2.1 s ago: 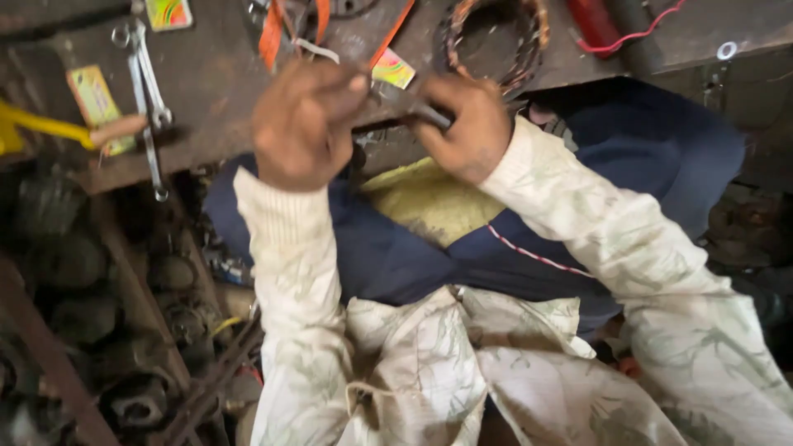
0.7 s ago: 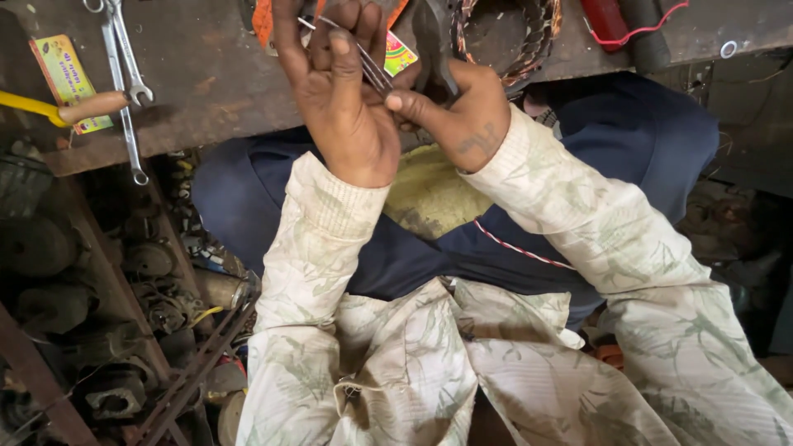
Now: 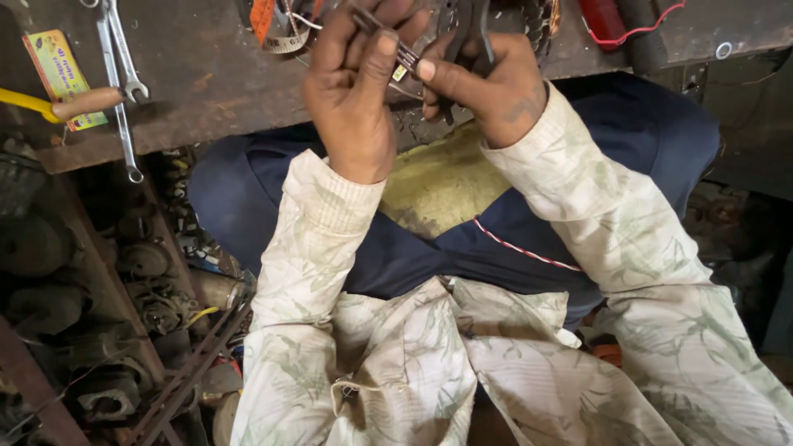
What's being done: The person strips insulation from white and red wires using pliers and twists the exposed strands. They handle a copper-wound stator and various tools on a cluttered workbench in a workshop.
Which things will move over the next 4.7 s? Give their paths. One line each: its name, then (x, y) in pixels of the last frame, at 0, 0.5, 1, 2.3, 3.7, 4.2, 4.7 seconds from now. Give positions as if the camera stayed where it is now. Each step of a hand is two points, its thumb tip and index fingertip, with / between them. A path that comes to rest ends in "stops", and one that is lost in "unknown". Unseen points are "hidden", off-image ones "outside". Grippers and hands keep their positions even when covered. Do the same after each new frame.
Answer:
grey metal cutting pliers: (465, 25) outside outside outside outside (384, 27) (380, 24)
bunch of thin brown sleeves: (389, 40) outside outside hidden (339, 13) (320, 11) (325, 13)
left hand: (385, 46)/(369, 9) outside outside (366, 7)/(373, 5) (309, 3)/outside outside outside
right hand: (423, 72)/(423, 78) (425, 14)/(419, 10) (423, 6)/(425, 3) outside outside (454, 34)/(430, 0) (461, 21)/outside

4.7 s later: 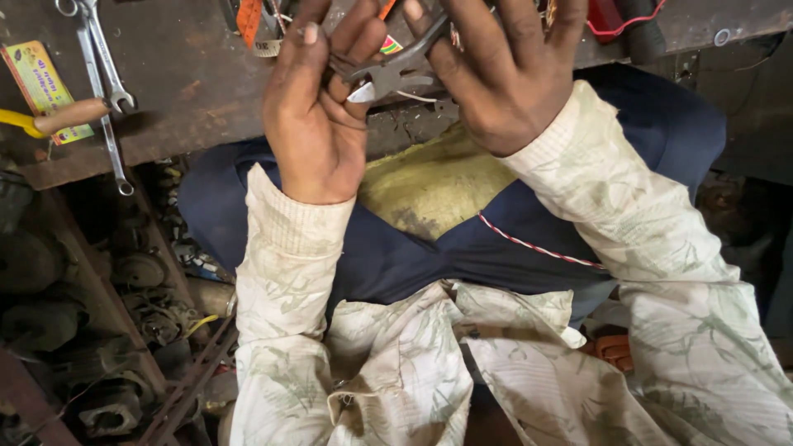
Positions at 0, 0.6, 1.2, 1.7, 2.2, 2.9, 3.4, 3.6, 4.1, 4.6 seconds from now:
grey metal cutting pliers: (394, 74) (406, 78) (408, 81) (409, 84) (441, 93) (498, 23) (448, 10) (419, 54) (423, 58) (434, 76)
bunch of thin brown sleeves: (338, 66) (351, 70) (353, 74) (356, 73) (387, 88) (288, 34) (321, 33) (353, 40) (364, 48) (377, 73)
left hand: (306, 37)/outside (318, 38)/outside (322, 36)/(345, 3) (332, 35)/(358, 6) (364, 45)/(394, 11) (256, 47)/(247, 10) (276, 34)/outside (308, 33)/(332, 7) (324, 35)/(353, 6) (344, 43)/(375, 20)
right hand: (476, 71)/(463, 51) (490, 66)/(477, 37) (496, 57)/(479, 34) (501, 73)/(496, 47) (489, 44)/(497, 15) (481, 41)/(498, 11) (470, 88)/(436, 32) (484, 59)/outside (485, 64)/(472, 19) (470, 69)/(488, 10)

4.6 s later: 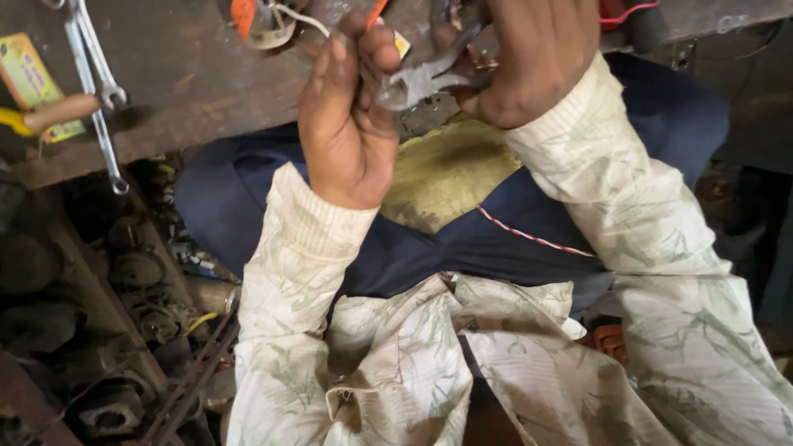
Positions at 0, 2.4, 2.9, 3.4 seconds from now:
bunch of thin brown sleeves: (368, 78) (284, 43) (302, 46) (530, 83)
red wire: (629, 11) (629, 11) (629, 11) (559, 35)
left hand: (334, 49)/(364, 26) (296, 53)/(294, 28) (320, 47)/(330, 49) (518, 67)/(559, 25)

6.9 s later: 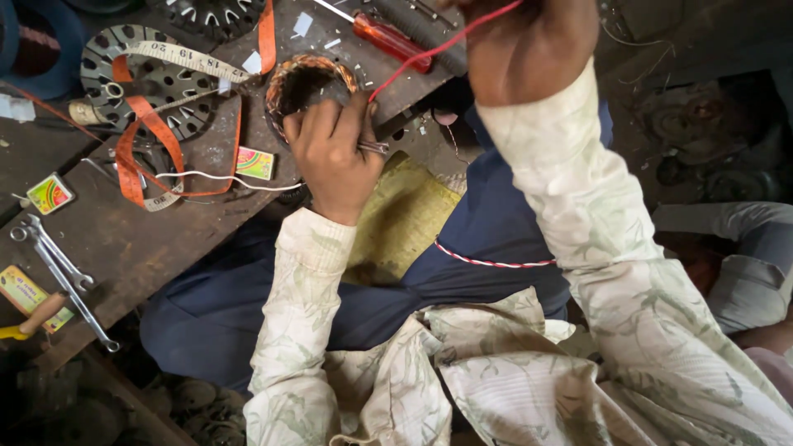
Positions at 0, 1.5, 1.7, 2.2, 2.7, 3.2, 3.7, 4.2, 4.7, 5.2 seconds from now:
bunch of thin brown sleeves: (372, 147) (192, 166) (194, 167) (202, 164) (204, 160) (205, 165) (226, 160) (227, 151) (233, 155) (257, 148)
red wire: (434, 52) (193, 159) (201, 160) (207, 160) (218, 146) (225, 144) (249, 137) (268, 121) (272, 123) (230, 147)
left hand: (370, 106)/(364, 88) (179, 165)/(182, 123) (190, 161)/(201, 128) (195, 158)/(208, 123) (202, 151)/(212, 117) (206, 157)/(208, 127) (235, 143)/(238, 123) (244, 139)/(244, 118) (246, 137)/(251, 121) (271, 133)/(277, 115)
right hand: outside (255, 142)/(245, 135) (259, 143)/(250, 136) (265, 140)/(251, 135) (268, 128)/(261, 127) (251, 137)/(242, 131) (280, 132)/(264, 124) (298, 111)/(300, 107) (303, 121)/(297, 111) (310, 123)/(304, 113)

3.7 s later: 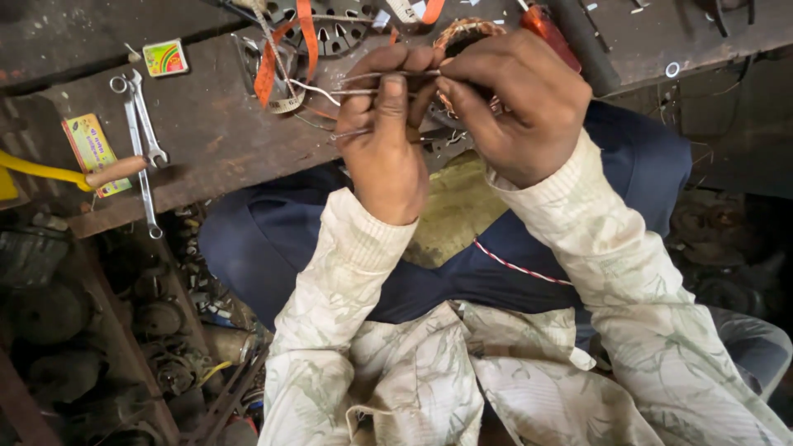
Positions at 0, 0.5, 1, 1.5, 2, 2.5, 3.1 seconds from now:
bunch of thin brown sleeves: (372, 92) (375, 84) (375, 91) (390, 94) hidden hidden (508, 298)
red wire: (436, 73) (448, 67) (447, 70) (389, 80) (507, 171) (556, 181) (547, 217)
left hand: (390, 79)/(397, 61) (397, 78)/(404, 60) (395, 78)/(405, 65) (409, 85)/(420, 70) (441, 222)/(464, 203) (517, 305)/(548, 290) (532, 312)/(560, 296)
right hand: (455, 81)/(457, 66) (464, 70)/(472, 67) (460, 82)/(467, 69) (458, 87)/(464, 75) (494, 185)/(508, 161) (516, 223)/(532, 209) (510, 159)/(523, 158)

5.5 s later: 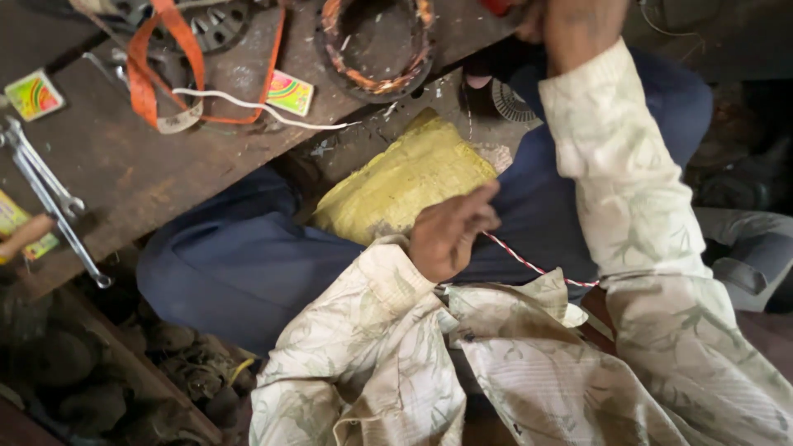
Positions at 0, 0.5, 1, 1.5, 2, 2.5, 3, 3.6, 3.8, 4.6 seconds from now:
bunch of thin brown sleeves: hidden (181, 188) (172, 155) (181, 143) (188, 145) (194, 148) (201, 150) (222, 134) stops
white wire: (264, 108) (264, 108) (236, 87) (216, 100) (258, 131) (258, 142) (250, 131) (258, 126) (258, 122) (289, 114)
left hand: (482, 221)/(490, 187) (149, 197)/(165, 156) (158, 161)/(153, 143) (210, 137)/(195, 117) (236, 129)/(248, 116) (208, 135)/(193, 158) (164, 165)/(181, 114) (201, 146)/(201, 101) (206, 146)/(203, 97) (233, 136)/(199, 105)
right hand: outside (346, 160)/(308, 138) (272, 105)/(273, 91) (267, 107)/(237, 99) (293, 133)/(264, 124) (290, 147)/(272, 138) (291, 130)/(263, 122) (296, 127)/(274, 117) (296, 124)/(274, 114) (286, 126)/(272, 113)

